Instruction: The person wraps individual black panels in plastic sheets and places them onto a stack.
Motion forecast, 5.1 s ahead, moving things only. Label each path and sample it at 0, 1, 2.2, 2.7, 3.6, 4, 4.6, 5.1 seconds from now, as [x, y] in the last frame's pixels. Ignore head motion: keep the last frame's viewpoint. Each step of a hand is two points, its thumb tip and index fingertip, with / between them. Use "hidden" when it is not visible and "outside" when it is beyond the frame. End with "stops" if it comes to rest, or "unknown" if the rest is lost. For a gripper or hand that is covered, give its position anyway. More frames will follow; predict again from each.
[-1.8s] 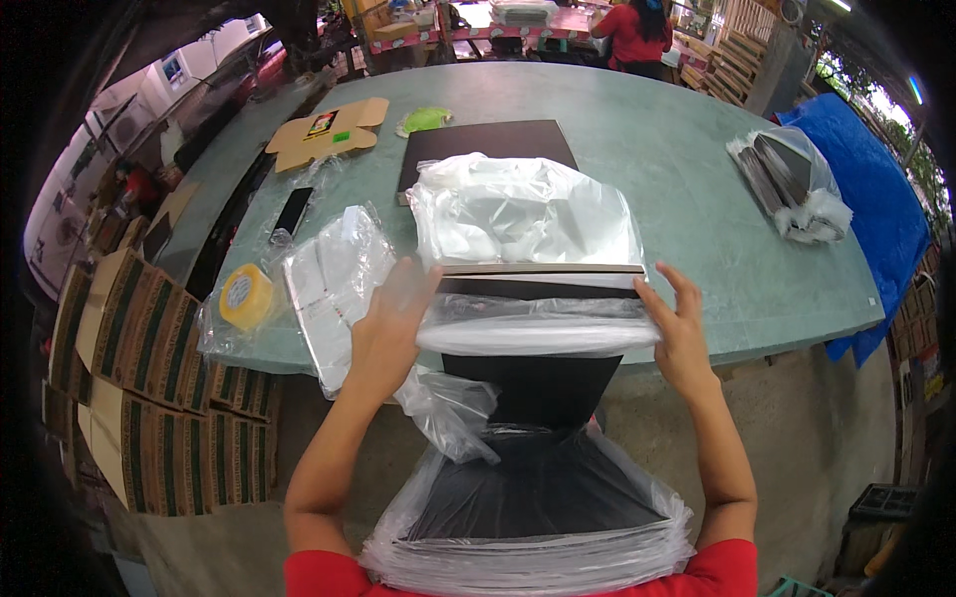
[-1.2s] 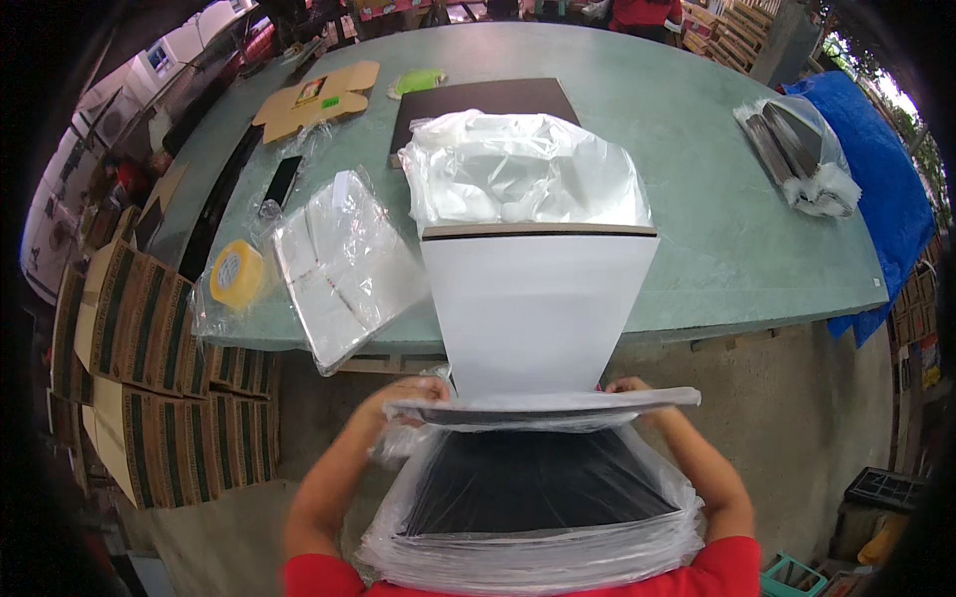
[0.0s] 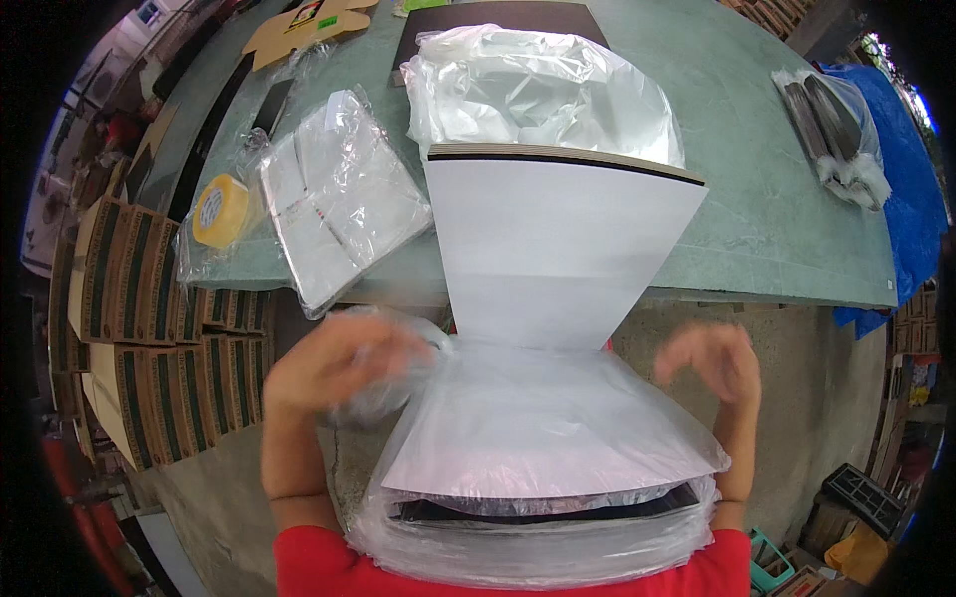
black panel with white back: [550, 425] [539, 453] [553, 462] stops
clear plastic sleeve: [550, 425] [539, 453] [553, 462] stops
clear plastic sleeve: [385, 366] [375, 389] [554, 290] [567, 289] [567, 301] [564, 308] [530, 277] [564, 359]
left hand: [401, 363]/[416, 362] [507, 412]/[511, 403] [501, 290]/[487, 295] [526, 355]/[512, 351] [536, 311]/[527, 311] [529, 313]/[512, 315] [546, 367]/[542, 338] [556, 331]/[570, 341]
right hand: [690, 362]/[655, 364] [569, 452]/[537, 423] [585, 413]/[540, 412] [600, 294]/[577, 318] [565, 350]/[563, 336] [589, 317]/[594, 330] [622, 383]/[634, 374] [606, 443]/[596, 422]

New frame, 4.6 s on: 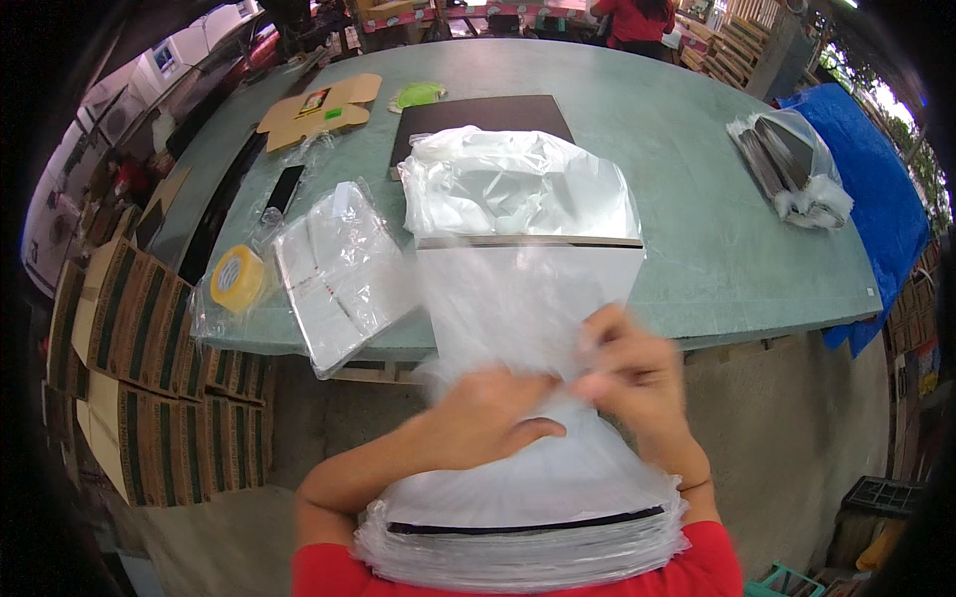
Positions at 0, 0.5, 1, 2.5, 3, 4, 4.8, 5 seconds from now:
black panel with white back: [526, 301] [526, 301] [526, 301] [530, 391] [525, 466] [532, 458] stops
clear plastic sleeve: [508, 328] [538, 389] [576, 349] [531, 392] [525, 468] [532, 458] stops
left hand: [522, 395]/[517, 371] [520, 353]/[533, 365] [495, 415]/[486, 401] [406, 390]/[423, 377] [453, 472]/[470, 465] [473, 422]/[476, 413] [477, 424]/[477, 418] [484, 419]/[483, 417]
right hand: [572, 388]/[584, 384] [567, 438]/[563, 432] [614, 382]/[613, 377] [631, 383]/[620, 378] [625, 439]/[590, 440] [762, 593]/[694, 593] [618, 336]/[606, 340] [605, 218]/[599, 216]

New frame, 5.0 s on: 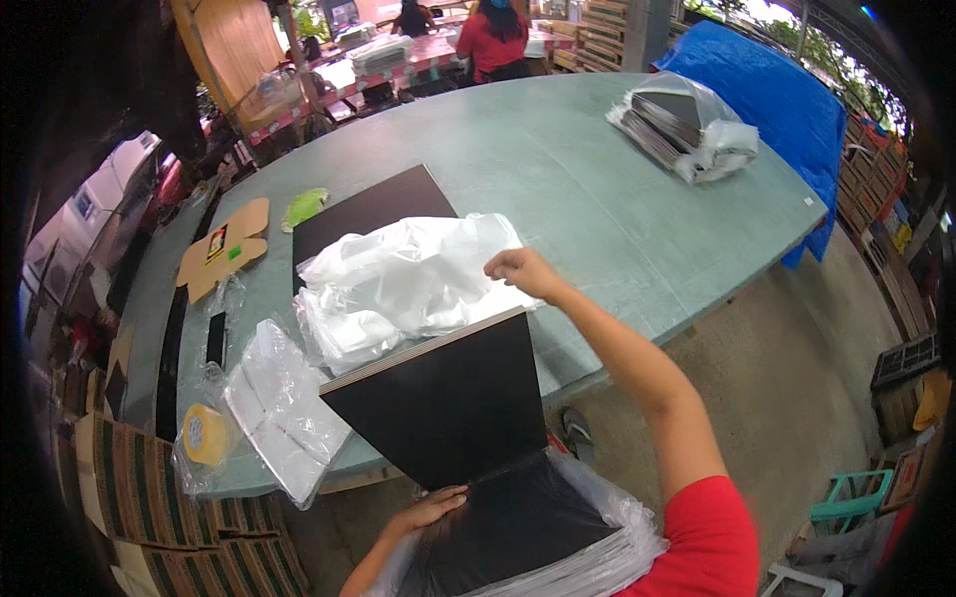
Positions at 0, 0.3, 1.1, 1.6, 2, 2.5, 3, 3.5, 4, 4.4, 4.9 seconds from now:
clear plastic sleeve: hidden hidden hidden hidden hidden hidden hidden hidden hidden [495, 416] [446, 450]
bunch of clear plastic sleeves: [418, 281] [411, 285] [415, 280] [381, 277] [366, 354] [417, 415] [406, 429] [425, 425] [423, 436] [329, 507] [403, 498]
right hand: [494, 277]/[489, 276] [490, 273]/[491, 268] [497, 274]/[497, 268] [450, 215]/[444, 205] [438, 406]/[407, 368] [522, 384]/[457, 398] [461, 413]/[462, 410] [481, 429]/[486, 428] [476, 409]/[476, 416] [581, 346]/[562, 347] [483, 405]/[482, 420]

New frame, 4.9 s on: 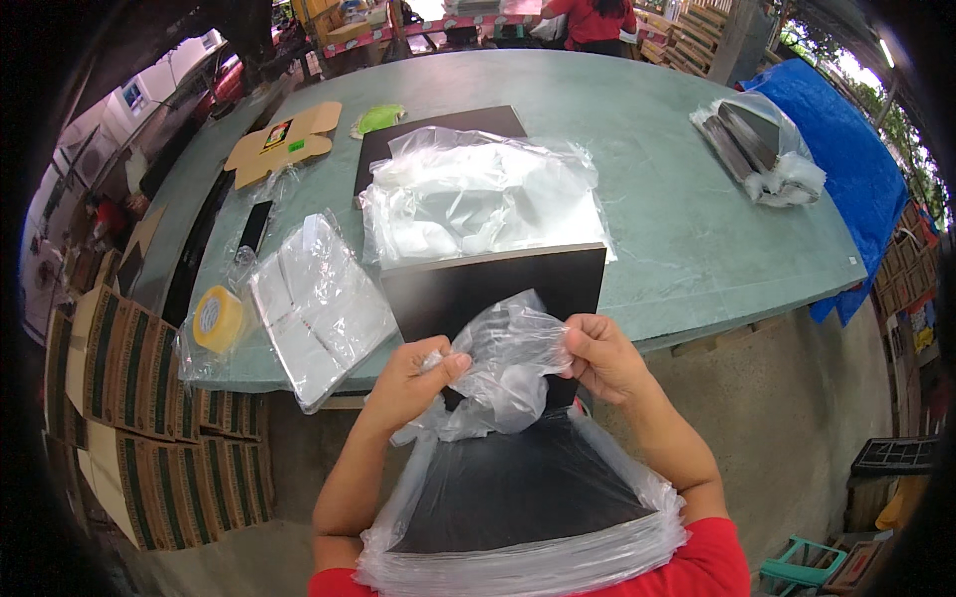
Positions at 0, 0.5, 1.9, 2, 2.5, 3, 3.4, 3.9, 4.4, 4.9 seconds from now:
clear plastic sleeve: [508, 366] [565, 357] [541, 386] [535, 377] [510, 390] [467, 352] [507, 387] [559, 353] [580, 383] [558, 376]
bunch of clear plastic sleeves: [441, 410] [333, 475] [408, 383] [436, 424] [424, 430] [387, 403] [430, 442] [387, 402] [405, 442] [403, 403]
left hand: [484, 362]/[472, 375] [265, 475]/[266, 473] [518, 376]/[504, 386] [452, 362]/[445, 369] [462, 368]/[453, 371] [493, 398]/[471, 393] [478, 373]/[470, 377] [508, 397]/[503, 387] [455, 421]/[471, 422] [441, 435]/[439, 419]
right hand: [561, 327]/[553, 344] [692, 320]/[685, 321] [541, 353]/[525, 365] [555, 356]/[538, 369] [556, 354]/[552, 373] [490, 355]/[490, 360] [521, 351]/[519, 362] [562, 409]/[559, 303] [572, 448]/[543, 442] [593, 353]/[589, 333]

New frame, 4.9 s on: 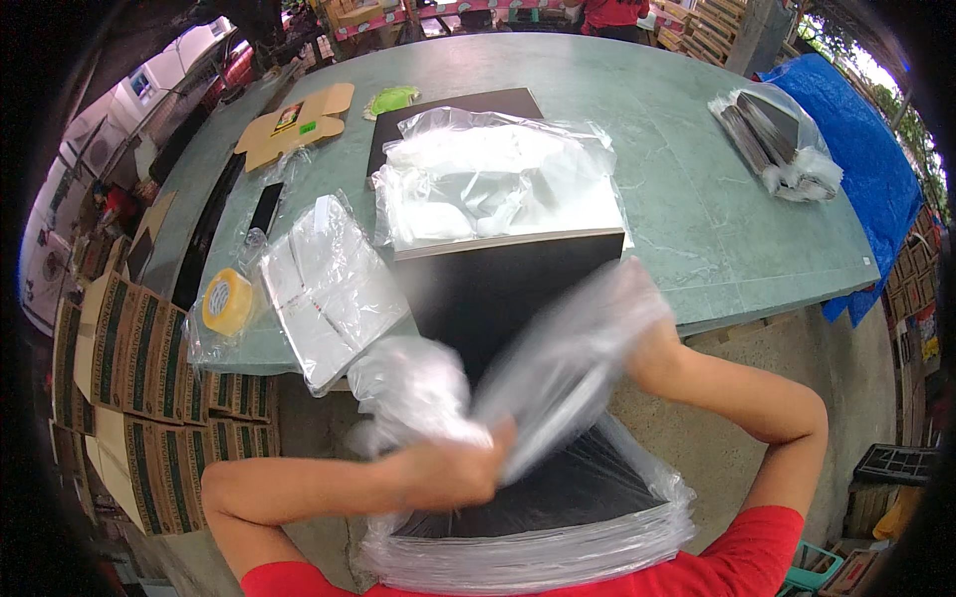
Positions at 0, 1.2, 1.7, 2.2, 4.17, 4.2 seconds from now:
black panel with white back: [505, 306] [515, 368] [527, 404] [523, 465] [527, 474] [527, 474]
clear plastic sleeve: [568, 366] [513, 363] [526, 401] [521, 463] [527, 474] [527, 474]
bunch of clear plastic sleeves: [411, 391] [379, 409] [387, 417] [396, 425] hidden hidden
left hand: [448, 424]/[447, 408] [379, 359]/[385, 341] [461, 409]/[453, 409] [448, 520]/[462, 512] [482, 370]/[468, 365] [494, 371]/[479, 367]
right hand: [604, 344]/[600, 323] [671, 368]/[667, 351] [592, 394]/[591, 392] [643, 439]/[603, 448] [555, 334]/[554, 336] [554, 334]/[551, 337]

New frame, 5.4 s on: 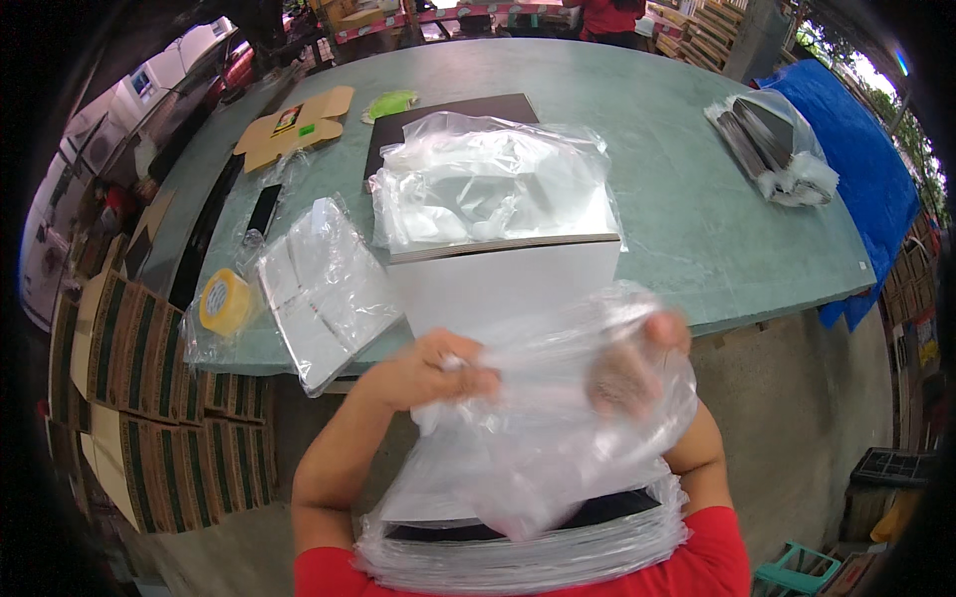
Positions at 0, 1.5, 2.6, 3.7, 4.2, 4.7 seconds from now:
black panel with white back: [505, 298] [505, 298] [523, 468] stops
clear plastic sleeve: [560, 403] [439, 334] [523, 469] stops
bunch of clear plastic sleeves: hidden hidden [402, 403] [516, 329] [490, 382] [514, 381]
left hand: [457, 379]/[461, 375] [315, 294]/[305, 284] [439, 417]/[440, 415] [504, 336]/[505, 275] [464, 310]/[464, 314] [505, 383]/[494, 352]
right hand: [613, 385]/[595, 435] [605, 314]/[604, 271] [586, 403]/[584, 405] [506, 358]/[497, 334] [550, 381]/[526, 341] [534, 370]/[529, 371]

